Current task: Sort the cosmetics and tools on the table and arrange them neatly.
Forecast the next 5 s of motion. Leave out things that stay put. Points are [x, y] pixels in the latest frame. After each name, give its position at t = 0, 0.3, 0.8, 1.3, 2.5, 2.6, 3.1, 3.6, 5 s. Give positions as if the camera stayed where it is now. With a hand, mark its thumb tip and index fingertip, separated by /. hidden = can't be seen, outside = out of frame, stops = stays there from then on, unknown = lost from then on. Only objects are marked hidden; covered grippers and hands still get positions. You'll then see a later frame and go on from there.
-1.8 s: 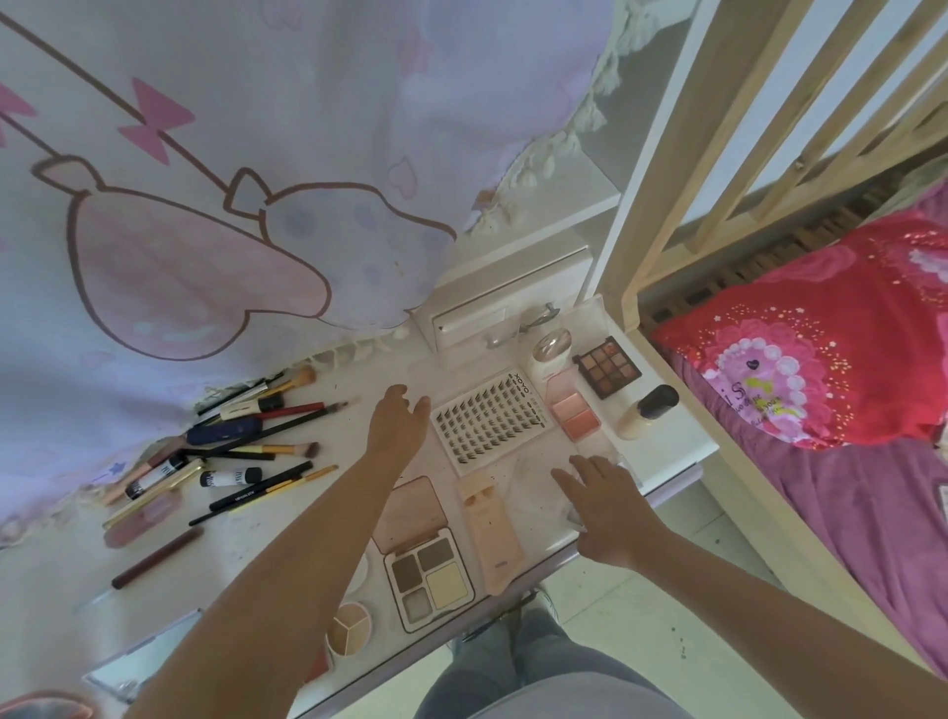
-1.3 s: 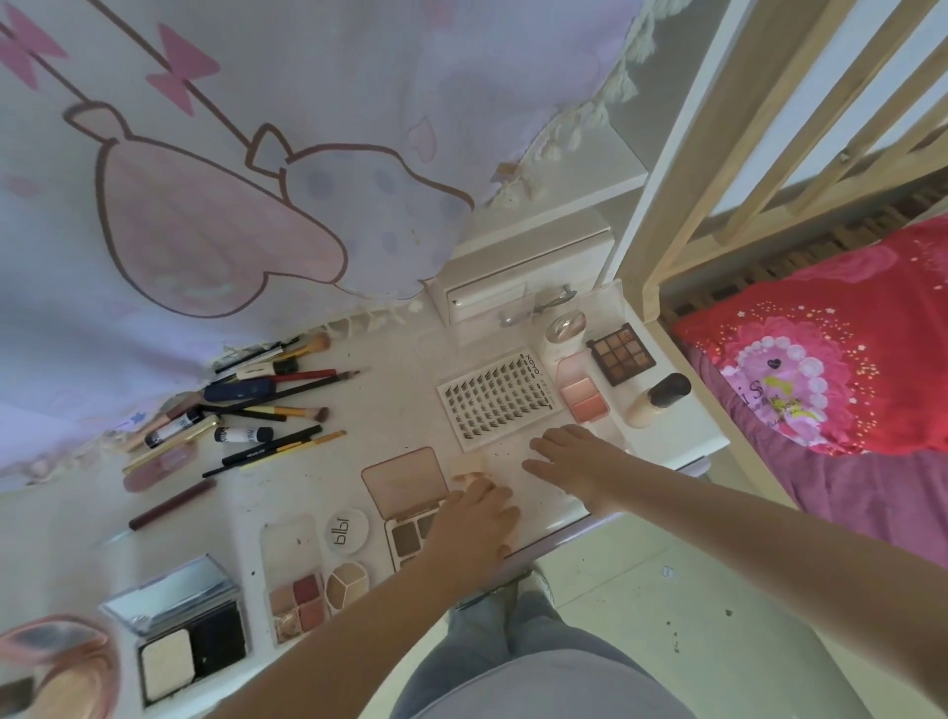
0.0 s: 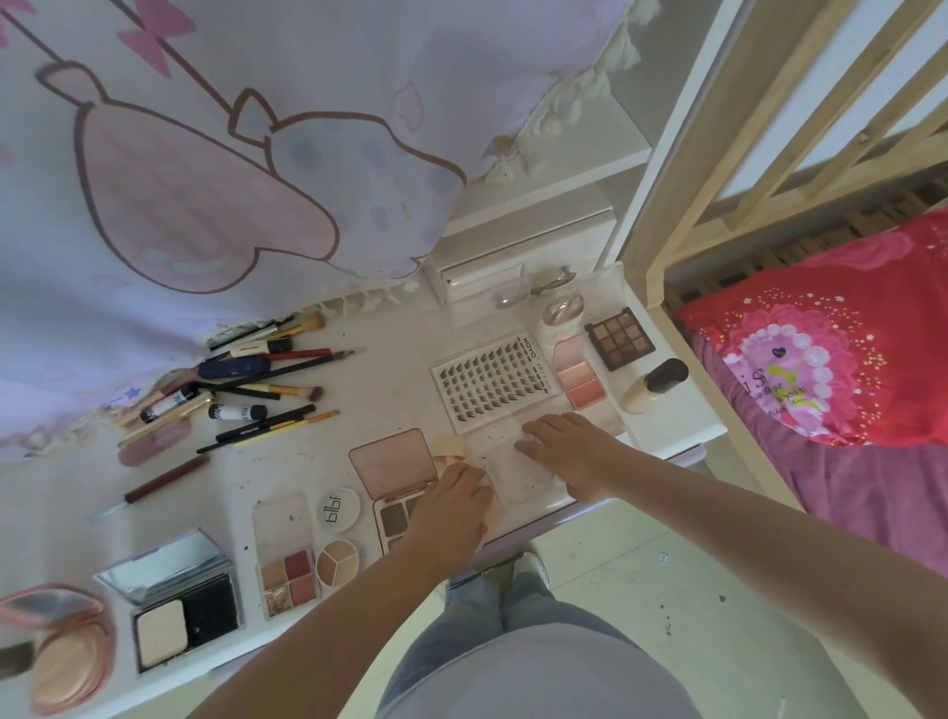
small pale pink bottle with black cap: [237, 412] [237, 412] [237, 412] [237, 412] [30, 337] outside outside outside outside
left hand: [492, 518]/[492, 480] [495, 499]/[497, 462] [396, 486]/[386, 457] [188, 488]/[168, 456] outside outside outside outside outside
right hand: [562, 477]/[511, 434] [544, 487]/[506, 435] [460, 442]/[436, 398] [267, 431]/[260, 401] outside outside outside outside outside

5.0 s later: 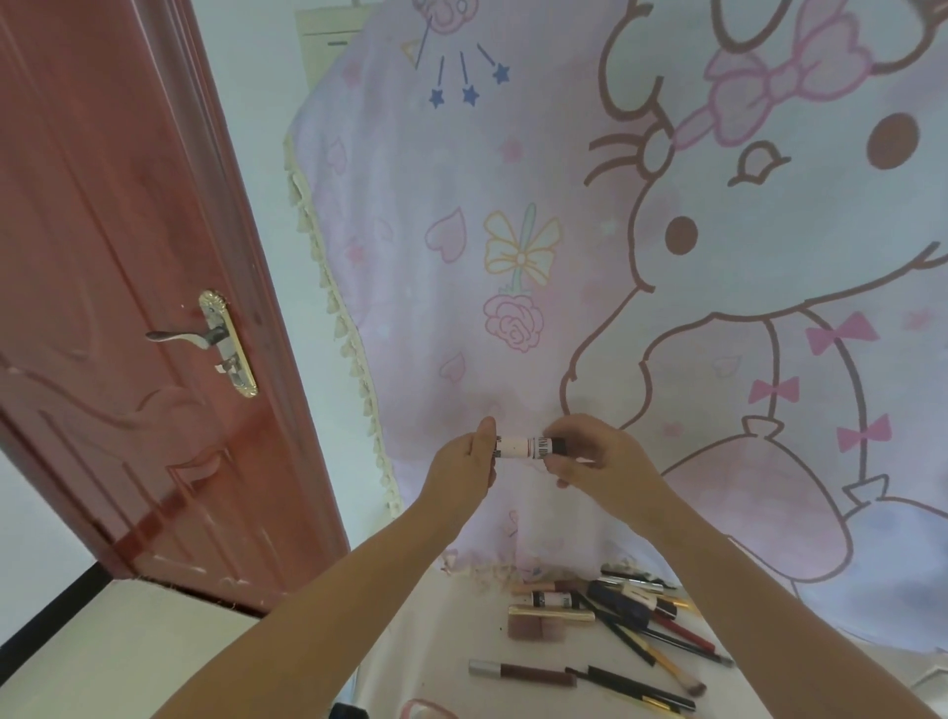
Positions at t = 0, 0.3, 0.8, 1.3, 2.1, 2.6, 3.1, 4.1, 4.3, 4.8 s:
small pale pink bottle with black cap: [527, 448] [503, 475] [441, 552] [407, 567] [414, 571] stops
brown cosmetic pencil with silver cap: [523, 673] [523, 673] [523, 673] [523, 673] [487, 655] [521, 552] [561, 548] [534, 533] [536, 541] [513, 531]
left hand: [489, 415]/[497, 461] [467, 445]/[475, 489] [345, 565]/[339, 580] [337, 600]/[350, 592] [351, 596]/[348, 578] [511, 562]/[502, 557] [546, 551]/[562, 573] [520, 527]/[520, 531] [521, 532]/[519, 540] [496, 524]/[496, 532]
right hand: [540, 454]/[536, 440] [510, 478]/[507, 474] [442, 545]/[449, 557] [412, 567]/[413, 566] [481, 644]/[482, 644] [533, 518]/[543, 536] [586, 488]/[607, 533] [564, 539]/[548, 493] [563, 507]/[572, 530] [542, 530]/[528, 493]

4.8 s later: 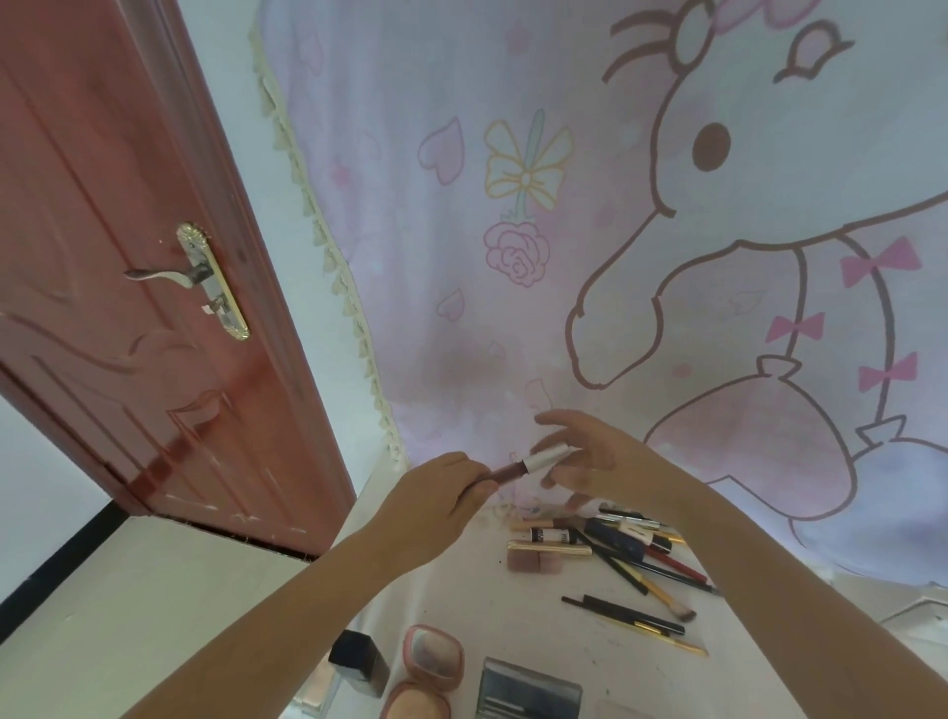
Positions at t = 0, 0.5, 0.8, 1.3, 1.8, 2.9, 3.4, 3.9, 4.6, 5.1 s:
brown cosmetic pencil with silver cap: [511, 471] [427, 481] [393, 518] [390, 514] [428, 551] [457, 558] stops
slim gold mascara tube: [550, 547] [550, 547] hidden hidden hidden [567, 514] [641, 420] [639, 394] [629, 323] [629, 245]
left hand: [494, 464]/[494, 472] [331, 484]/[332, 477] [306, 550]/[307, 535] [321, 562]/[331, 556] [324, 556]/[321, 541] [546, 520]/[542, 498] [626, 426]/[621, 462] [632, 396]/[609, 401] [613, 316]/[602, 305] [612, 241]/[585, 258]
right hand: [542, 470]/[527, 433] [454, 454]/[455, 464] [401, 493]/[409, 495] [409, 492]/[414, 500] [455, 528]/[451, 521] [581, 504]/[570, 502] [659, 372]/[664, 382] [684, 353]/[684, 404] [668, 293]/[675, 322] [677, 212]/[672, 241]

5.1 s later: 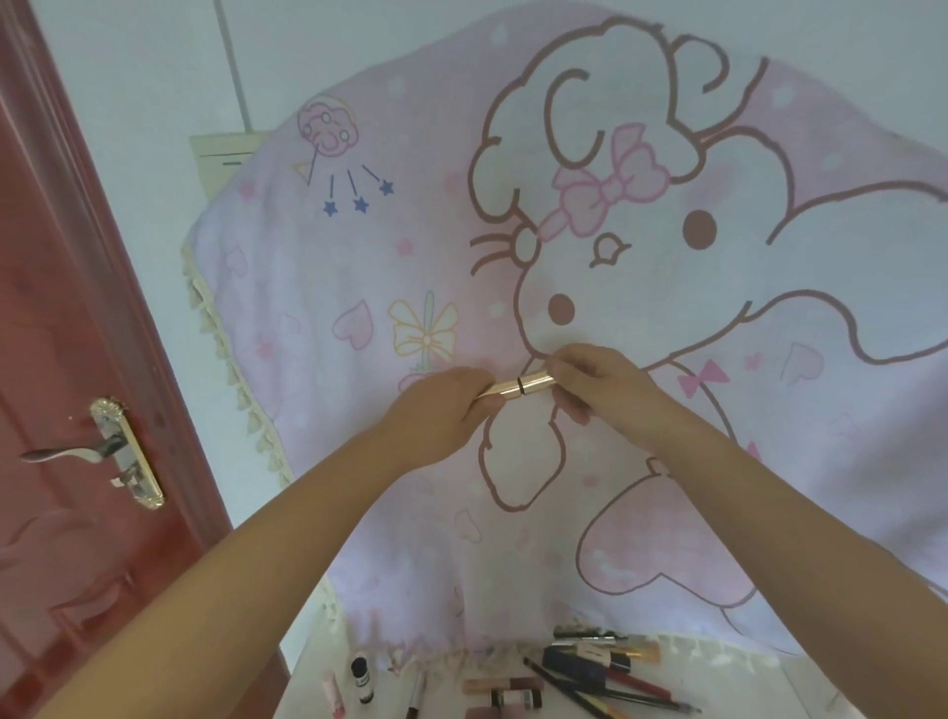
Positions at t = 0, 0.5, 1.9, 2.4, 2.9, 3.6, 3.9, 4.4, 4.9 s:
slim gold mascara tube: [517, 385] [518, 387] [521, 406] [522, 404] [495, 476] [443, 559] [434, 635] [440, 691] [436, 696]
left hand: [501, 386]/[485, 399] [498, 388]/[479, 406] [499, 402]/[480, 423] [500, 402]/[482, 415] [479, 474]/[455, 494] [420, 566]/[407, 591] [419, 656]/[417, 678] outside [443, 717]/outside
right hand: [544, 361]/[543, 386] [548, 391]/[535, 371] [546, 412]/[543, 403] [545, 412]/[540, 385] [520, 478]/[515, 469] [472, 551]/[460, 540] [514, 624]/[507, 618] [549, 697]/[546, 696] [531, 695]/[524, 681]

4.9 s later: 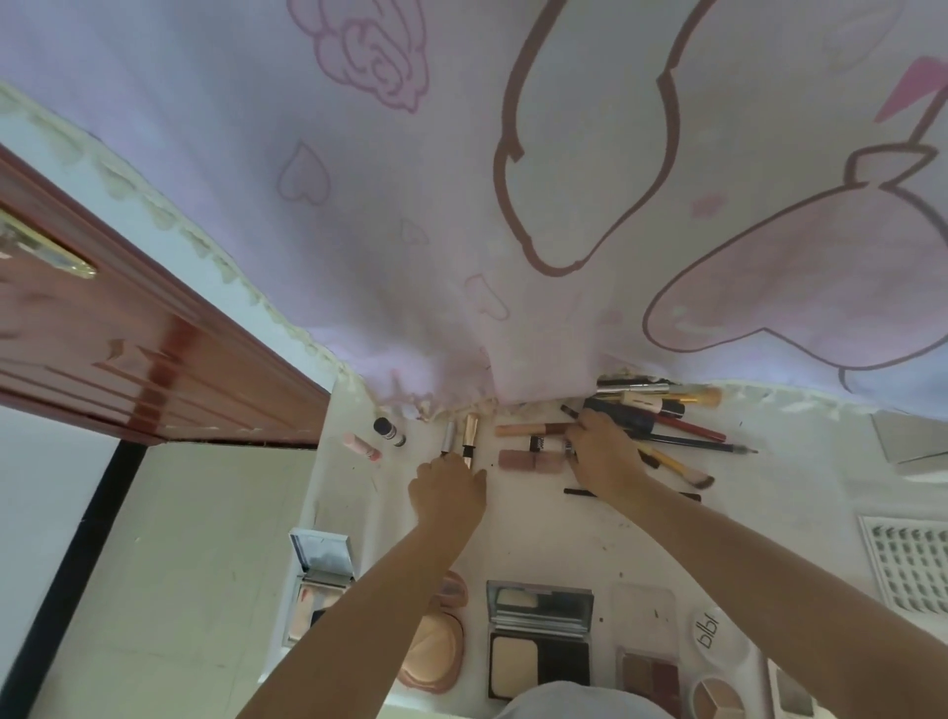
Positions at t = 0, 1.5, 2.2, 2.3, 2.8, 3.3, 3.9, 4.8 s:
slim gold mascara tube: [470, 443] hidden hidden hidden hidden hidden hidden [464, 487]
small pale pink bottle with black cap and base: [552, 443] hidden hidden hidden hidden hidden hidden [483, 434]

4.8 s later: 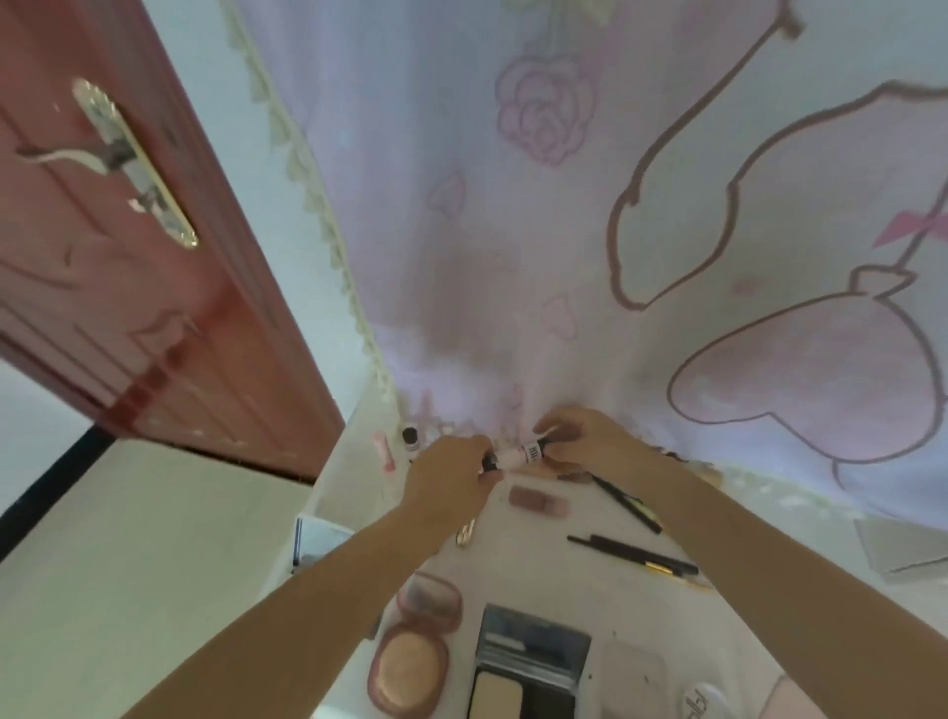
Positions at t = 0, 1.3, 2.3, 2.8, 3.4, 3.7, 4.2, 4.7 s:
small pale pink bottle with black cap and base: [514, 455] [502, 465] [408, 475] stops
dusty pink lip gloss tube: [538, 501] [538, 501] [538, 501] [538, 501] [538, 501] [549, 497] [644, 416] [660, 337]
left hand: [503, 452]/[489, 447] [480, 463]/[474, 465] [337, 491]/[332, 480] [368, 480]/[364, 464] [496, 510]/[491, 492] [527, 503]/[527, 467] [654, 419]/[635, 418] [650, 340]/[641, 325]
right hand: [550, 455]/[533, 441] [503, 473]/[492, 452] [410, 468]/[403, 460] [446, 470]/[415, 439] [549, 515]/[550, 500] [556, 498]/[556, 501] [668, 397]/[666, 416] [695, 296]/[684, 340]

